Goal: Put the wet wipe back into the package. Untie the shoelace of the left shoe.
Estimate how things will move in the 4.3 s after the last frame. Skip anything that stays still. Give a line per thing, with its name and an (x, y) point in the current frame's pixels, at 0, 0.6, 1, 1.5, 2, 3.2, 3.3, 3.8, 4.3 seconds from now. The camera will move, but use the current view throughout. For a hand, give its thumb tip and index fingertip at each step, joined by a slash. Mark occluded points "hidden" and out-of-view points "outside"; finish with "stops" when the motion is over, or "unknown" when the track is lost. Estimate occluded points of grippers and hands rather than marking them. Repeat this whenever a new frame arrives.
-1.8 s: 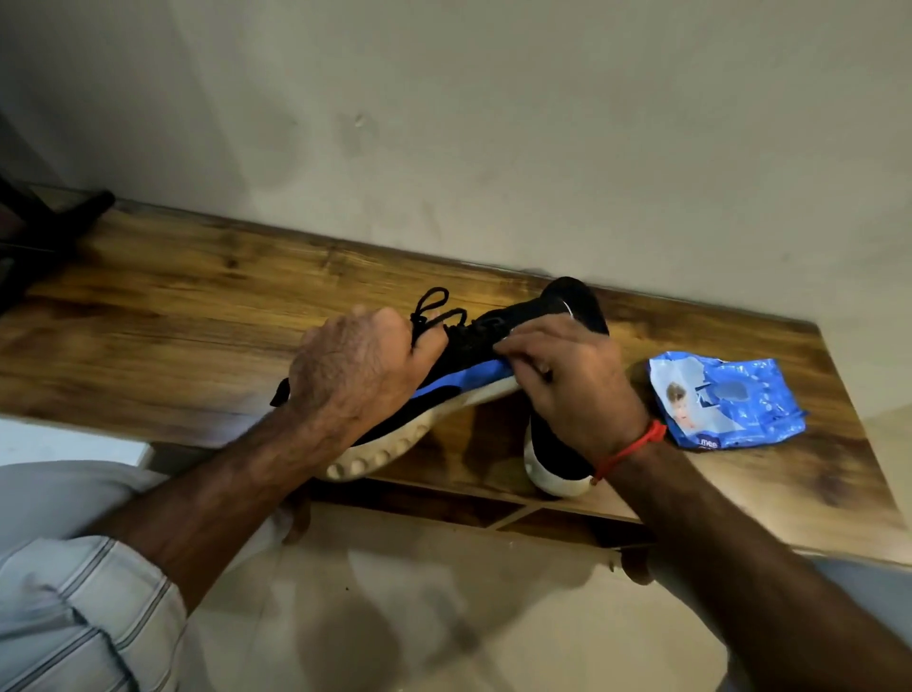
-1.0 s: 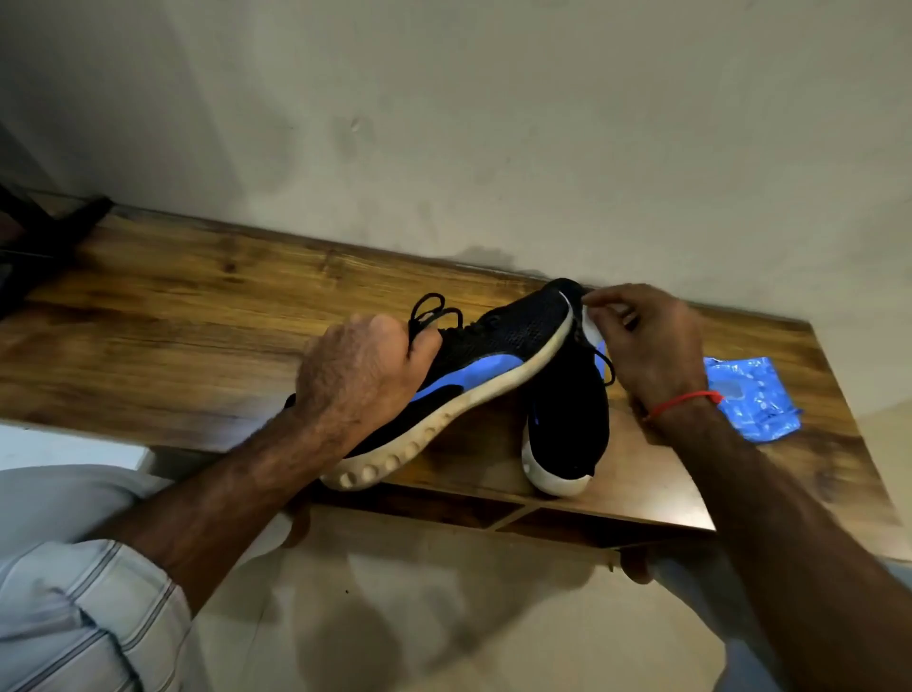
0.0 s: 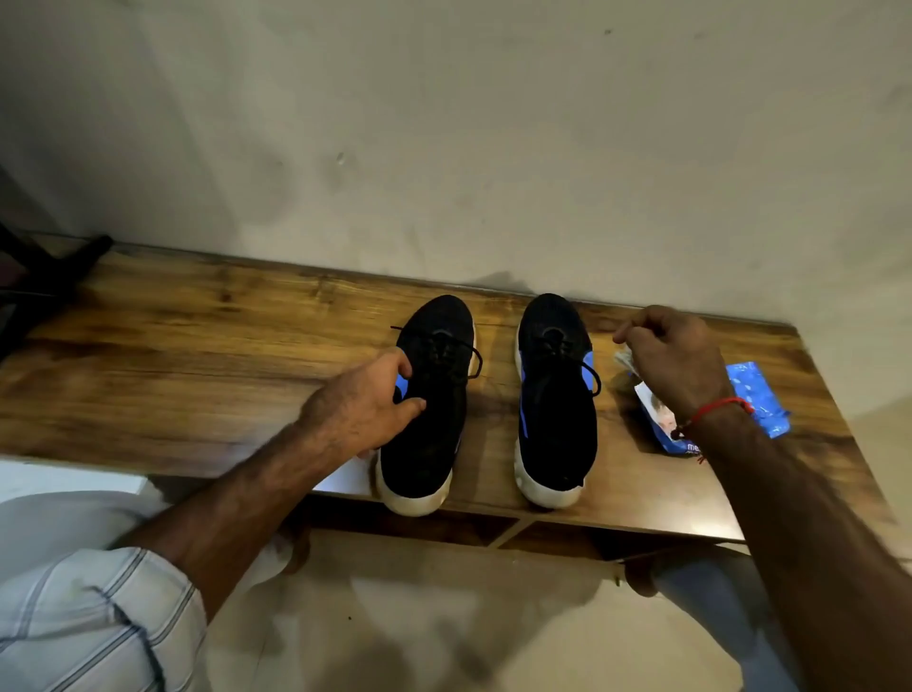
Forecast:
black sneaker with blue stripe and white sole: (428, 405) (443, 385) (443, 385) (443, 385) (443, 385) (429, 435) (430, 435) (430, 428) (427, 427)
crumpled white wet wipe: (627, 361) (729, 368) (732, 385) (719, 397) hidden (718, 408) stops
blue wet wipe package: (715, 408) (715, 408) (715, 408) (710, 415) (707, 433) stops
black shoelace: (442, 352) (461, 332) (461, 332) (461, 332) (461, 332) (436, 375) (450, 379) (455, 369) (454, 377)
left hand: (423, 398)/(406, 372) (438, 374)/(429, 313) (462, 379)/(459, 326) (460, 385)/(459, 333) (459, 378)/(444, 315) (426, 433)/(407, 405) (442, 414)/(437, 364) (439, 364)/(433, 372) (457, 433)/(443, 398)
right hand: (635, 333)/(615, 337) (711, 384)/(695, 360) (714, 396)/(730, 378) (724, 402)/(716, 392) (729, 377)/(704, 349) (463, 436)/(457, 399) (481, 406)/(470, 402) (483, 347)/(464, 310) (452, 379)/(454, 373)

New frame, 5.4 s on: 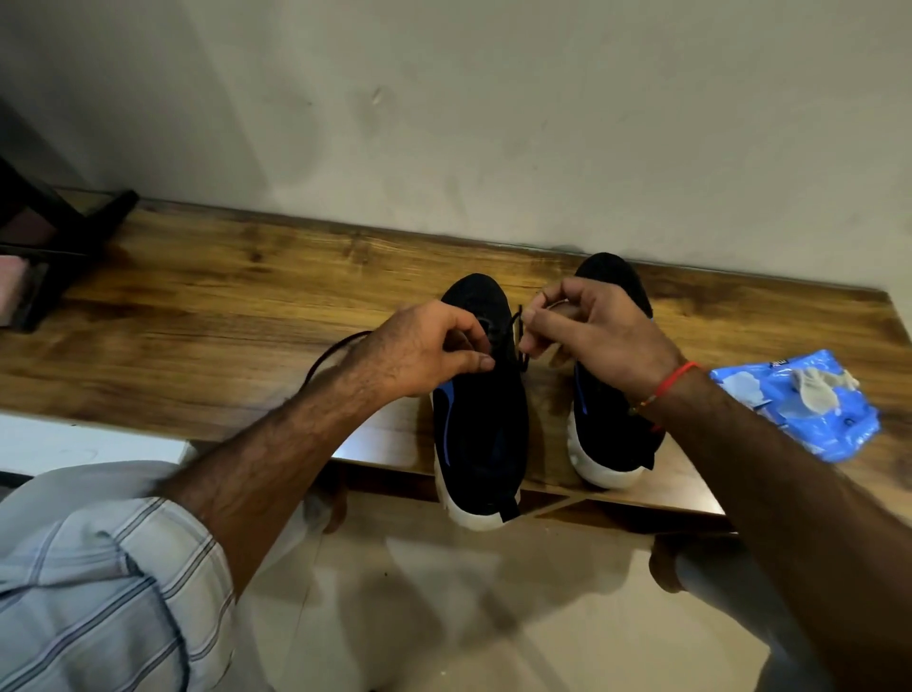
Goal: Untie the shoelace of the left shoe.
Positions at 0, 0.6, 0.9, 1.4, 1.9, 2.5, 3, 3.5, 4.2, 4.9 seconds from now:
black shoelace: (506, 347) (488, 353) (486, 351) (487, 352) (495, 355) (490, 347) (498, 305) (475, 331) (477, 348) (478, 335)
left hand: (492, 362)/(490, 351) (485, 355)/(484, 354) (480, 346)/(477, 351) (484, 349)/(480, 348) (479, 351)/(476, 348) (472, 337)/(467, 329) (450, 270)/(457, 290) (438, 288)/(385, 255) (468, 351)/(461, 349) (480, 288)/(468, 342)
right hand: (524, 311)/(529, 321) (495, 356)/(493, 352) (493, 350)/(495, 352) (493, 350)/(495, 352) (502, 351)/(498, 360) (496, 354)/(502, 354) (580, 278)/(585, 288) (548, 306)/(556, 262) (495, 352)/(496, 354) (492, 343)/(514, 369)

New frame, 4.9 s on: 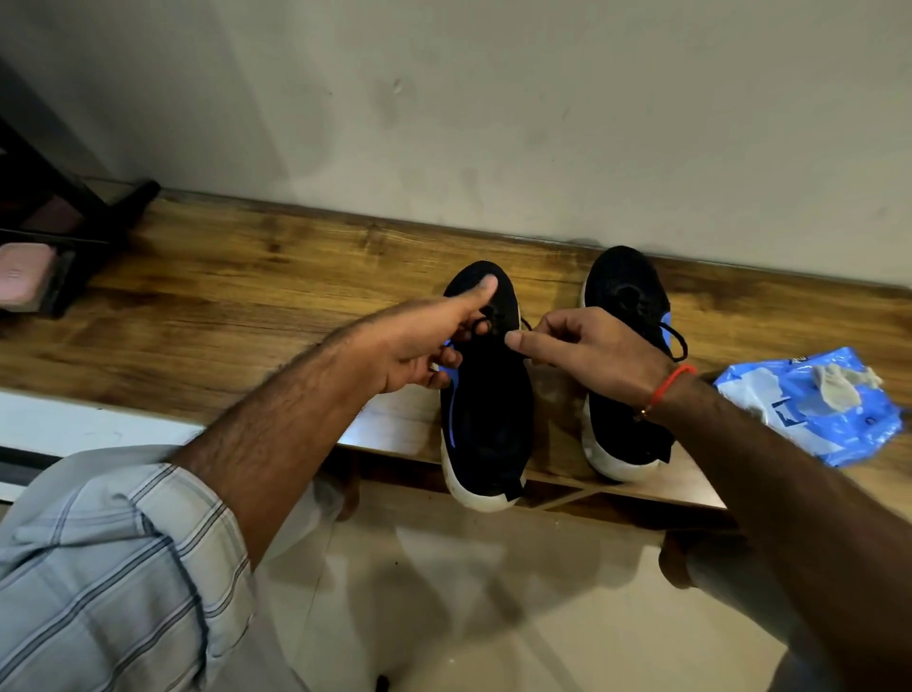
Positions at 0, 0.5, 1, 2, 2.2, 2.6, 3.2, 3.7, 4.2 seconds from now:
black sneaker with blue stripe and white sole: (486, 387) (483, 371) (481, 371) (480, 372) (481, 373) (481, 400) (487, 406) (483, 399) (485, 399)
black shoelace: (496, 325) (493, 308) (488, 315) (495, 332) (488, 338) (488, 338) (505, 354) (479, 344) (485, 343)
left hand: (498, 278)/(485, 333) (464, 199)/(482, 266) (371, 181)/(374, 195) (486, 341)/(464, 346) (471, 341)/(452, 347) (465, 383)/(465, 353) (502, 373)/(508, 341) (444, 335)/(435, 333) (478, 321)/(465, 323)
right hand: (509, 334)/(530, 360) (522, 343)/(560, 368) (538, 292)/(570, 328) (499, 343)/(518, 339) (512, 346)/(533, 348) (514, 371)/(517, 349) (508, 359)/(528, 371) stops

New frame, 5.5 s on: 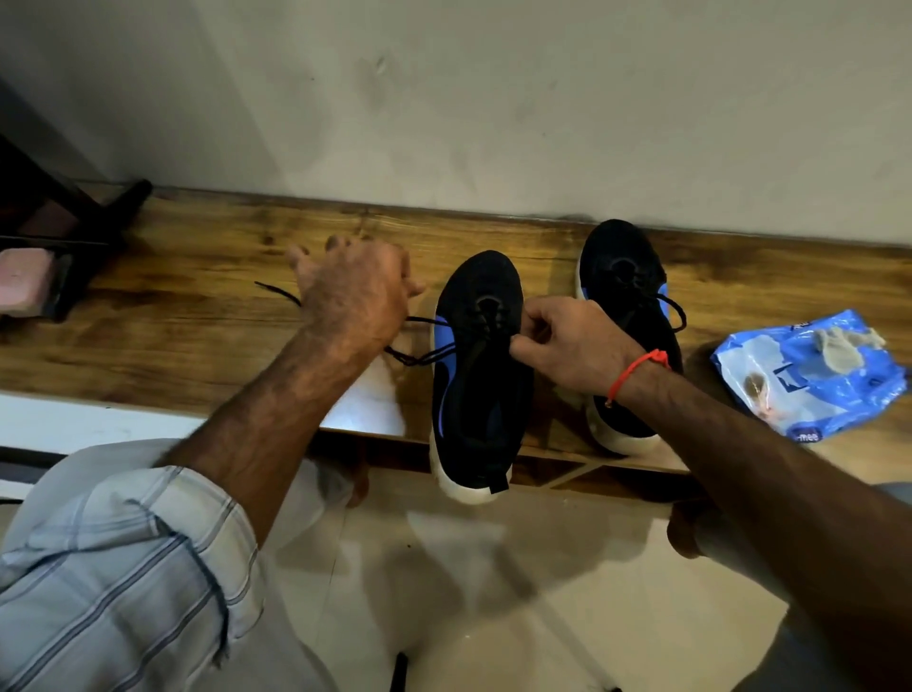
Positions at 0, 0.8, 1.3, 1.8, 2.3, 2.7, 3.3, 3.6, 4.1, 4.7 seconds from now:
black shoelace: (443, 340) (430, 349) (480, 329) (484, 326) (482, 323) (488, 320) (483, 334) (521, 320) (530, 335) (488, 323)
left hand: (428, 284)/(405, 285) (427, 286)/(383, 234) (456, 341)/(431, 355) (464, 343)/(450, 357) (472, 341)/(455, 353) (477, 352)/(461, 363) (467, 347)/(455, 358) (470, 350)/(457, 358) (464, 354)/(444, 368) (478, 334)/(449, 350)
right hand: (510, 335)/(529, 346) (503, 335)/(525, 344) (516, 342)/(488, 331) (496, 323)/(504, 327) (491, 332)/(494, 329) (496, 312)/(495, 277) (482, 348)/(490, 341) (572, 247)/(577, 236) (579, 235)/(583, 229) (507, 329)/(529, 341)

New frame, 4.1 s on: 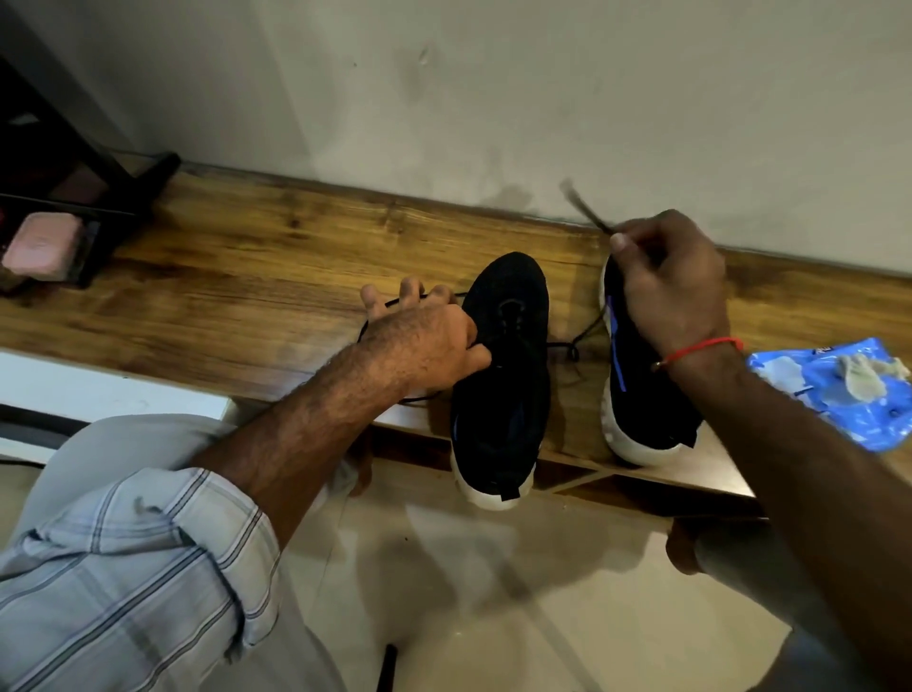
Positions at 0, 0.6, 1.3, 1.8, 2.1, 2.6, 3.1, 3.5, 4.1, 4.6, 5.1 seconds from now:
black shoelace: (556, 340) (514, 324) (520, 322) (492, 315) (535, 332) (533, 326) (529, 321) (504, 322) (478, 328) (522, 324) (515, 323)
left hand: (488, 353)/(466, 366) (502, 334)/(473, 348) (515, 339)/(519, 324) (461, 281)/(472, 208) (535, 338)/(538, 326) (529, 333)/(537, 322) (524, 341)/(552, 282) (504, 290)/(494, 289) (481, 274)/(464, 273) (514, 338)/(468, 347) (503, 333)/(480, 350)
right hand: (615, 243)/(618, 237) (532, 331)/(552, 345) (538, 334)/(556, 348) (540, 337)/(563, 354) (545, 340)/(567, 354) (545, 337)/(570, 355) (548, 336)/(567, 353) (546, 334)/(570, 352) (548, 336)/(568, 353) (546, 339)/(529, 325) (511, 348)/(515, 345)

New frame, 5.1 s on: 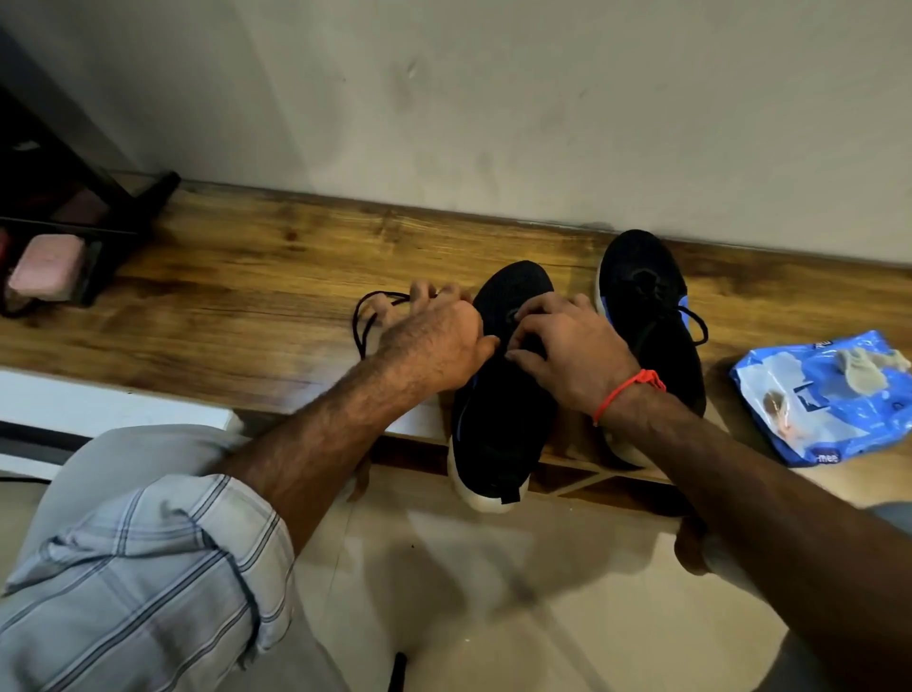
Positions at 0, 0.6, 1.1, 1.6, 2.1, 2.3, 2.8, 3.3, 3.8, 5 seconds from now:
black sneaker with blue stripe and white sole: (503, 385) (509, 384) (508, 385) (509, 383) (506, 382) (508, 383) (512, 375) (512, 369) (501, 388) (509, 402)
black shoelace: (510, 327) (527, 321) (528, 322) (542, 319) (506, 323) (508, 323) (542, 312) (531, 306) (532, 315) (522, 330)
left hand: (498, 337)/(476, 355) (492, 340)/(473, 343) (491, 340)/(473, 340) (495, 340)/(478, 342) (494, 340)/(476, 342) (495, 341)/(475, 348) (498, 337)/(475, 348) (489, 341)/(470, 342) (475, 350)/(468, 356) (525, 333)/(512, 326)
right hand: (507, 352)/(511, 349) (545, 297)/(555, 305) (533, 304)/(552, 308) (592, 271)/(598, 283) (506, 356)/(509, 317) (513, 353)/(521, 333) (566, 278)/(573, 282) (557, 283)/(562, 315) (583, 271)/(598, 296) (543, 345)/(569, 365)

